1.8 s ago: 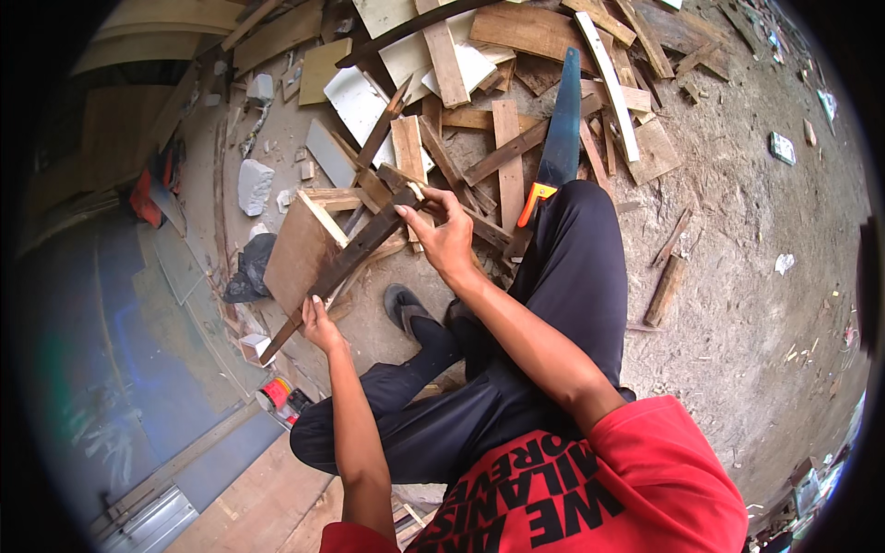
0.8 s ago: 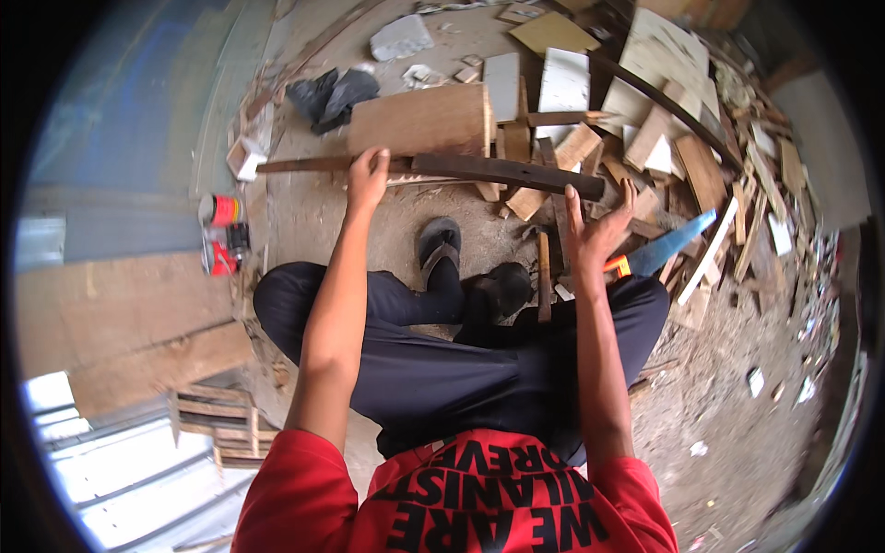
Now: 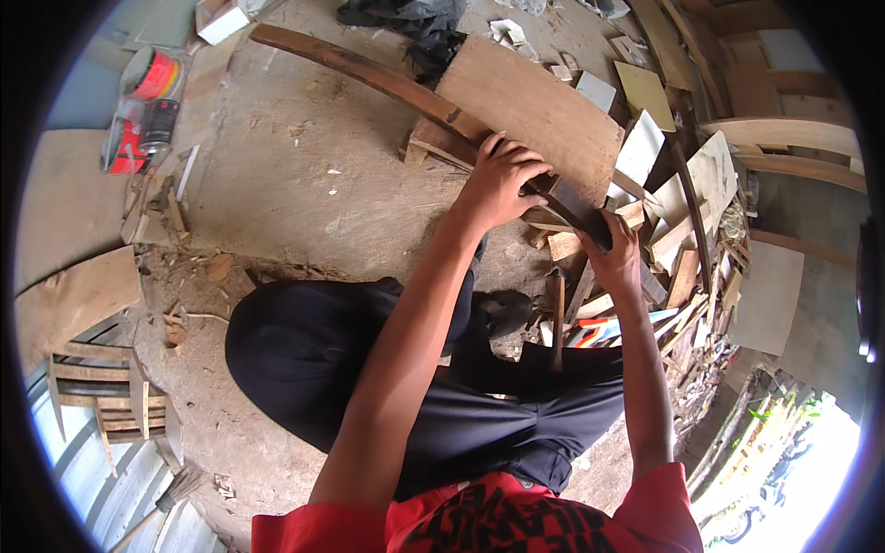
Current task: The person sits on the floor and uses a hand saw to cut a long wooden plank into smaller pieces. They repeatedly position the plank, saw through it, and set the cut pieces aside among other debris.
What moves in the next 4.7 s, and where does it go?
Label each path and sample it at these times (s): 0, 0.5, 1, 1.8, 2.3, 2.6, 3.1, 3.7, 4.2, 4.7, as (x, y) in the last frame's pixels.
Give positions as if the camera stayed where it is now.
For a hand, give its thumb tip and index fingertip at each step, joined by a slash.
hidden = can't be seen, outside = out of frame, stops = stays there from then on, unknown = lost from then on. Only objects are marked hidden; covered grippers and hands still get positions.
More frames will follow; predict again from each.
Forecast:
long brown wooden plank: (463, 124) (467, 126) (466, 126) (469, 146) (495, 159) (517, 171) (537, 166) (527, 164) (529, 165) (545, 180)
short dark wooden plank: (560, 196) (561, 195) (565, 200) (573, 208) (682, 236) (677, 272) (620, 276) (670, 320) stops
hand saw with orange handle: (622, 326) (622, 326) (622, 326) (622, 326) (622, 326) (622, 326) (622, 326) (618, 335) (623, 400) (591, 295)
left hand: (542, 203)/(548, 169) (543, 202)/(547, 170) (535, 196)/(544, 159) (527, 192)/(525, 158) (518, 185)/(522, 154) (509, 182)/(517, 154) (534, 180)/(535, 152) (562, 158)/(555, 148) (550, 191)/(557, 166) (579, 193)/(573, 177)
right hand: (584, 233)/(600, 209) (582, 233)/(597, 209) (576, 227)/(591, 203) (574, 224)/(588, 189) (656, 240)/(674, 233) (653, 265)/(658, 267) (553, 293)/(557, 298) (631, 339)/(622, 342) (595, 453)/(601, 438) (578, 350)/(580, 339)

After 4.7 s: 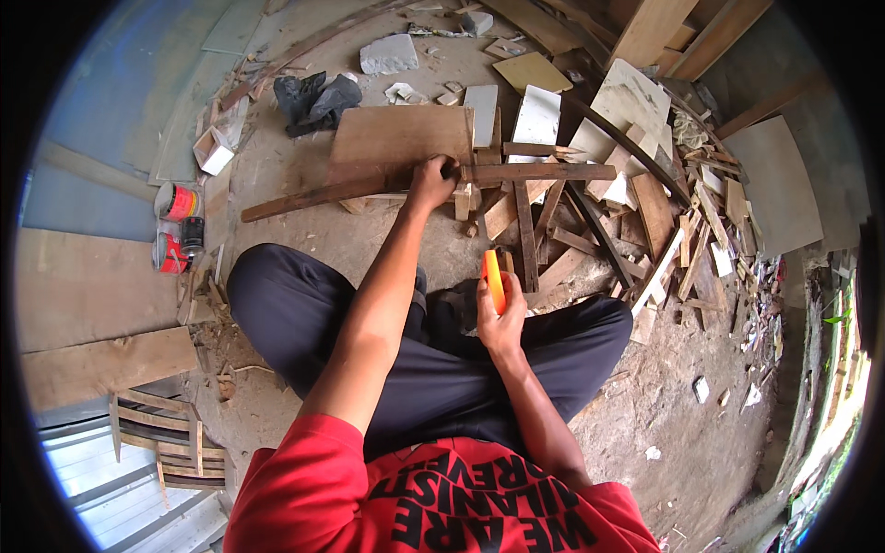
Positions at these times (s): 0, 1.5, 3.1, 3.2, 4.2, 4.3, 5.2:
right hand: (483, 281)/(492, 276) (485, 306)/(492, 300) (488, 287)/(491, 289) (488, 280)/(491, 282) (485, 274)/(489, 277) (484, 300)/(489, 298) (489, 296)/(495, 294)

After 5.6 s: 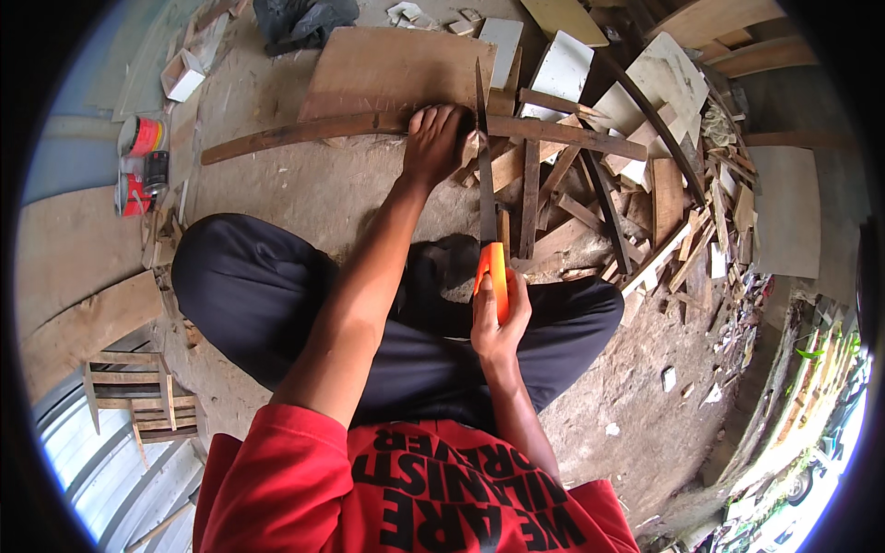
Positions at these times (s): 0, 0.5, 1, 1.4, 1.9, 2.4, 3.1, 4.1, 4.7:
hand saw with orange handle: (487, 207) (487, 229) (489, 206) (488, 208) (485, 208) (488, 221) (485, 220) (482, 214) (487, 189)
right hand: (486, 278)/(489, 277) (484, 298)/(489, 294) (486, 280)/(490, 274) (486, 280)/(489, 275) (483, 279)/(488, 275) (483, 291)/(487, 289) (482, 288)/(486, 285) (479, 285)/(480, 281) (486, 254)/(488, 255)

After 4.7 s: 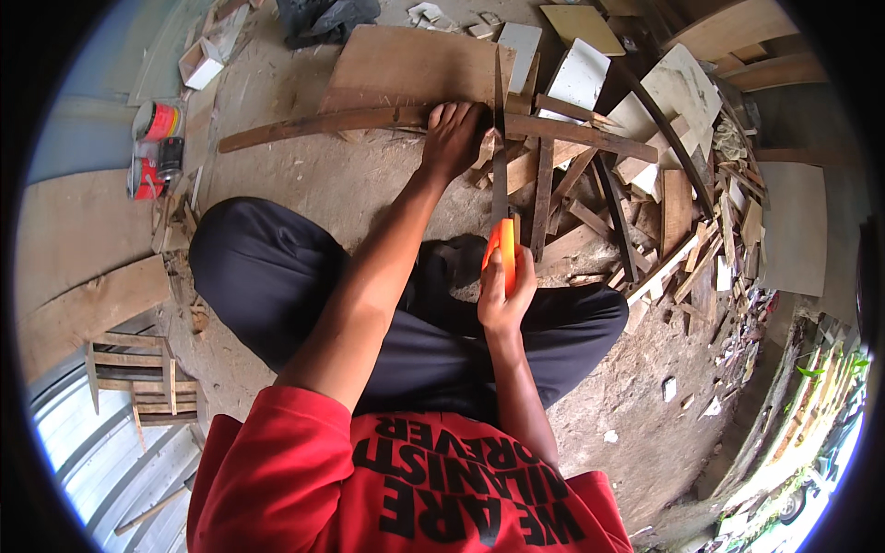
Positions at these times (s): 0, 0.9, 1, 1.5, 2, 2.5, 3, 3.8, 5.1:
long brown wooden plank: (442, 118) (446, 111) (456, 113) (477, 133) (477, 129) (473, 124) (470, 123) (476, 116) (475, 115)
hand saw with orange handle: (501, 191) (538, 213) (550, 212) (551, 197) (547, 192) (524, 198) (524, 202) (529, 186) (525, 192)
left hand: (485, 126)/(482, 111) (479, 89)/(469, 90) (489, 119)/(479, 103) (518, 136)/(504, 133) (508, 154)/(508, 129) (509, 140)/(507, 117) (509, 142)/(507, 121) (511, 133)/(515, 118) (522, 134)/(516, 120)
right hand: (497, 254)/(499, 256) (513, 286)/(527, 274) (519, 284)/(535, 274) (518, 267)/(533, 261) (518, 259)/(525, 260) (506, 263)/(511, 268) (511, 268)/(512, 284) (516, 256)/(512, 271) (505, 257)/(504, 273)

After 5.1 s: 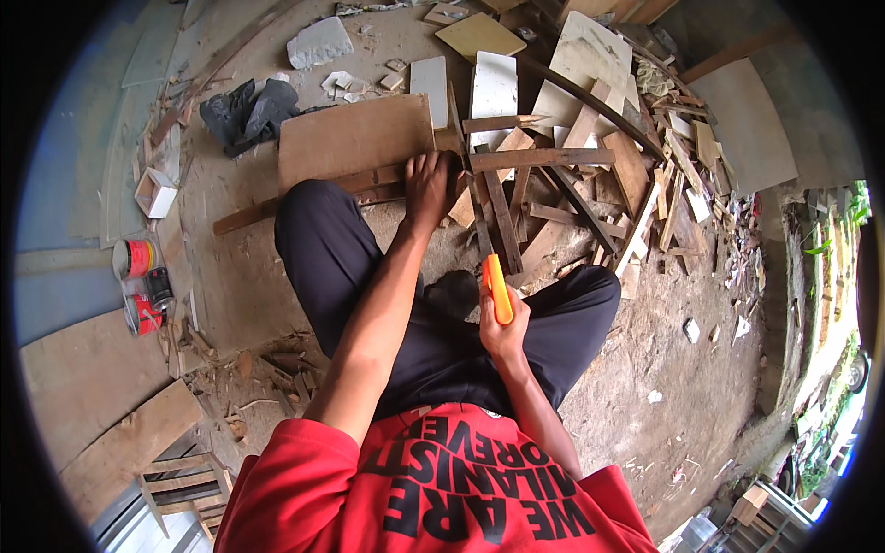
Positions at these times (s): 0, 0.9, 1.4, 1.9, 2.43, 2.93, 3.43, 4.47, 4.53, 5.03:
hand saw with orange handle: (481, 224) (485, 230) (471, 206) (470, 225) (478, 208) (480, 230) (477, 225) (539, 191) (540, 198) (517, 225)
left hand: (462, 171)/(452, 160) (458, 175)/(448, 157) (439, 159)/(432, 160) (437, 164)/(435, 165) (449, 165)/(445, 166) (442, 161)/(439, 166) (447, 168)/(442, 171) (466, 163)/(449, 166) (467, 161)/(447, 163) (461, 169)/(445, 151)
right hand: (485, 287)/(489, 301) (488, 295)/(491, 307) (465, 275)/(472, 281) (468, 292)/(473, 298) (472, 281)/(476, 284) (479, 299)/(483, 305) (477, 287)/(477, 288) (535, 251)/(532, 259) (537, 265)/(535, 274) (501, 289)/(503, 303)

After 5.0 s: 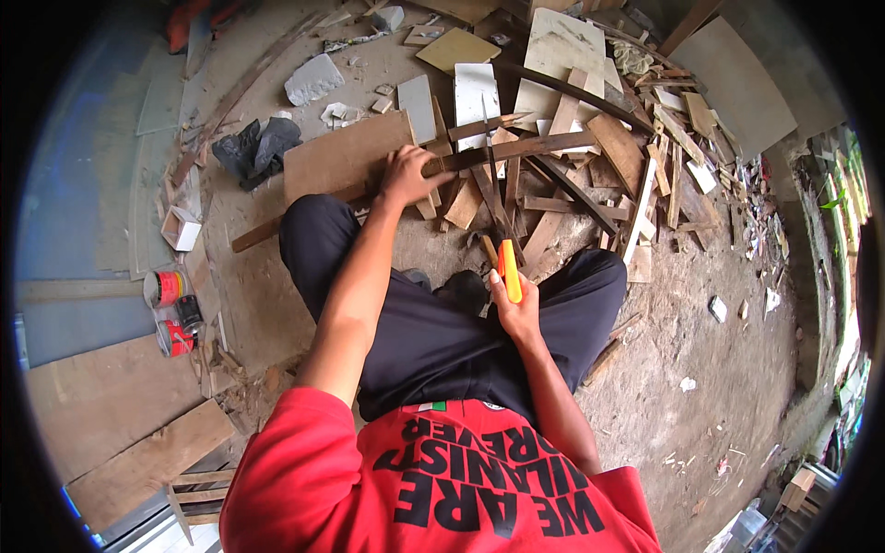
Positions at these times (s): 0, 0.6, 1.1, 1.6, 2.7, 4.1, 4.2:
hand saw with orange handle: (499, 210) (456, 202) (464, 217) (457, 202) (476, 251) (453, 193) (448, 175)
right hand: (492, 273)/(498, 288) (460, 268)/(464, 277) (471, 281)/(478, 294) (466, 265)/(469, 273) (485, 314)/(481, 311) (462, 254)/(465, 262) (456, 227)/(460, 237)

